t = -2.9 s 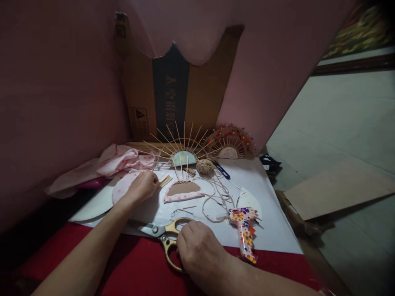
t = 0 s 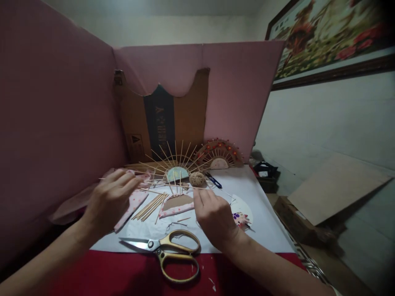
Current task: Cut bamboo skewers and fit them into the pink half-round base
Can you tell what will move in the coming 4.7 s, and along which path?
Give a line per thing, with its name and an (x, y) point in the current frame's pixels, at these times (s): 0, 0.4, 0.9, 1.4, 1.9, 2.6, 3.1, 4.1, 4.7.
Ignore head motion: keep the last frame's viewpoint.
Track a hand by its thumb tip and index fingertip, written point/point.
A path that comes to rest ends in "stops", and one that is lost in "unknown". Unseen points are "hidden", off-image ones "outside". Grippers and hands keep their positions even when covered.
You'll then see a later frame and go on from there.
long bamboo skewer: (148, 182) (165, 178) (208, 159) (204, 178) (201, 180) (199, 183) (190, 182) (166, 184) (165, 184)
short bamboo skewer piece: hidden hidden (160, 170) (191, 205) (192, 206) (195, 206) (194, 215) (176, 200) (178, 198)
left hand: (132, 186)/(147, 183) (146, 181)/(158, 181) (169, 184)/(178, 184) (200, 200)/(205, 209) (200, 200)/(208, 206) (201, 202)/(210, 205) (200, 191)/(199, 200) (175, 184)/(174, 188) (171, 183)/(173, 186)
right hand: (200, 196)/(195, 190) (200, 194)/(203, 194) (197, 188)/(195, 203) (192, 195)/(197, 210) (191, 205)/(197, 214) (194, 208)/(198, 216) (194, 215)/(196, 220) (182, 217)/(178, 213) (186, 209)/(184, 214)

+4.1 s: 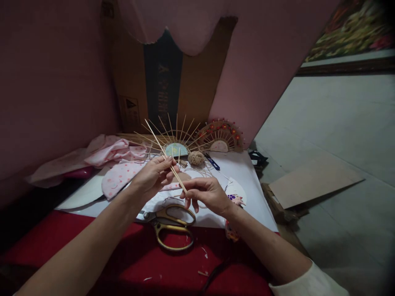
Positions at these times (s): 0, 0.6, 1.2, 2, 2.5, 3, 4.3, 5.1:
long bamboo skewer: (167, 158) (165, 158) (161, 150) (163, 141) (164, 141) (165, 139) (164, 144) (158, 124)
short bamboo skewer piece: (177, 177) (179, 174) (175, 172) (176, 172) (175, 173) (175, 172) (175, 174) (165, 170)
right hand: (183, 195)/(178, 190) (188, 187)/(184, 192) (185, 185)/(183, 195) (180, 186)/(182, 197) (179, 188)/(182, 200) (179, 188)/(181, 201) (179, 191)/(181, 201) (179, 211)/(177, 209)

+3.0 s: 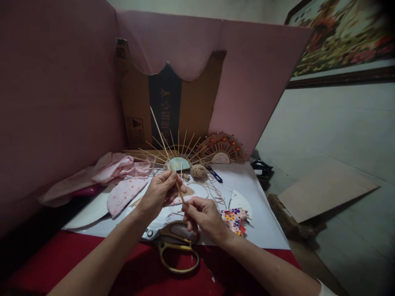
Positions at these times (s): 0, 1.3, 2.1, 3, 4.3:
gold-handled scissors: (158, 237) (158, 237) (160, 237) (227, 221) (225, 166)
long bamboo skewer: (168, 156) (167, 161) (162, 143) (163, 154) (209, 178)
short bamboo skewer piece: (178, 187) (178, 189) (169, 186) (158, 191) (190, 206)
left hand: (180, 172)/(182, 182) (178, 173)/(180, 180) (174, 170)/(174, 177) (169, 171)/(167, 179) (195, 202)/(206, 200)
right hand: (182, 203)/(185, 217) (182, 207)/(185, 217) (184, 228)/(181, 226) (225, 248)/(215, 219) (204, 176)/(216, 166)

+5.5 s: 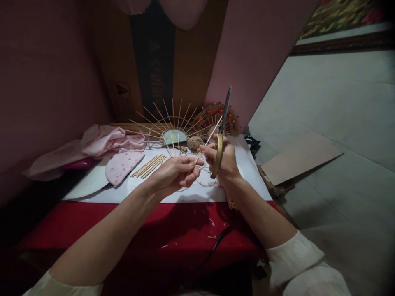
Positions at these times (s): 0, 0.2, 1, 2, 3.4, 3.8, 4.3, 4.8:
gold-handled scissors: (220, 136) (220, 137) (227, 135) (241, 123) (226, 150) (232, 180) (210, 169) (201, 170)
long bamboo skewer: (204, 146) (204, 146) (210, 142) (227, 123) (197, 139) (193, 136) (197, 140) (185, 145)
short bamboo skewer piece: (192, 168) (191, 168) (190, 167) (196, 162) (181, 160) hidden hidden hidden
left hand: (198, 167)/(204, 164) (196, 167)/(204, 163) (193, 154)/(204, 157) (176, 140)/(197, 147) (193, 150)/(193, 160) (190, 143)/(189, 155) (193, 145)/(192, 157) (183, 149)/(183, 161)
right hand: (202, 144)/(213, 138) (201, 144)/(212, 138) (206, 142)/(217, 135) (212, 134)/(226, 125) (214, 154)/(213, 144) (228, 194)/(223, 184) (200, 184)/(204, 174) (193, 181)/(195, 173)

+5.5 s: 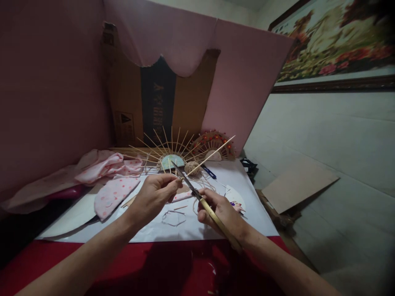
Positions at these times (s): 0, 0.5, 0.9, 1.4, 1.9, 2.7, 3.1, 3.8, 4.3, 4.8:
gold-handled scissors: (202, 200) (202, 208) (202, 210) (202, 213) (202, 211) (204, 211) (203, 209) (204, 213) (201, 210) (200, 214)
long bamboo skewer: (187, 176) (190, 184) (191, 185) (188, 189) (187, 183) (190, 181) (190, 179) (185, 187) (183, 185) (180, 189)
left hand: (182, 181)/(184, 192) (185, 188)/(184, 203) (186, 193)/(185, 207) (184, 191)/(182, 207) (185, 188)/(183, 202) (144, 186)/(143, 190) (173, 181)/(174, 190) (182, 194)/(181, 201) (181, 191)/(179, 195) (177, 193)/(173, 207)
right hand: (192, 215)/(195, 202) (193, 221)/(193, 206) (193, 227)/(192, 207) (192, 230)/(191, 208) (194, 230)/(194, 216) (197, 226)/(196, 214) (194, 225)/(198, 218) (194, 229)/(195, 215) (193, 225)/(196, 218) (190, 230)/(193, 218)

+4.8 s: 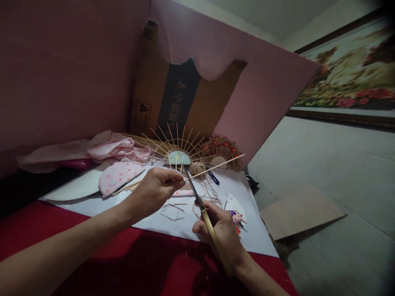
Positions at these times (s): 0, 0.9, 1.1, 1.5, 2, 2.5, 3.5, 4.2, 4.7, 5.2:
gold-handled scissors: (202, 210) (203, 207) (202, 208) (203, 209) (202, 210) (205, 208) (201, 210) (203, 216) (202, 209) (189, 222)
long bamboo skewer: (189, 178) (189, 176) (188, 178) (188, 178) (188, 178) (190, 175) (188, 177) (187, 180) (189, 175) (169, 151)
left hand: (186, 182)/(179, 195) (180, 180)/(180, 188) (182, 181)/(178, 192) (185, 184)/(179, 190) (183, 182)/(177, 192) (186, 181)/(182, 186) (183, 181)/(178, 192) (182, 190)/(173, 189) (182, 180)/(180, 190) (167, 156)/(165, 164)
right hand: (190, 223)/(194, 213) (191, 221)/(198, 217) (190, 224)/(196, 217) (191, 224)/(196, 218) (189, 225)/(197, 218) (192, 222)/(199, 220) (189, 223)/(194, 214) (190, 230)/(195, 218) (189, 224)/(198, 219) (188, 244)/(192, 218)

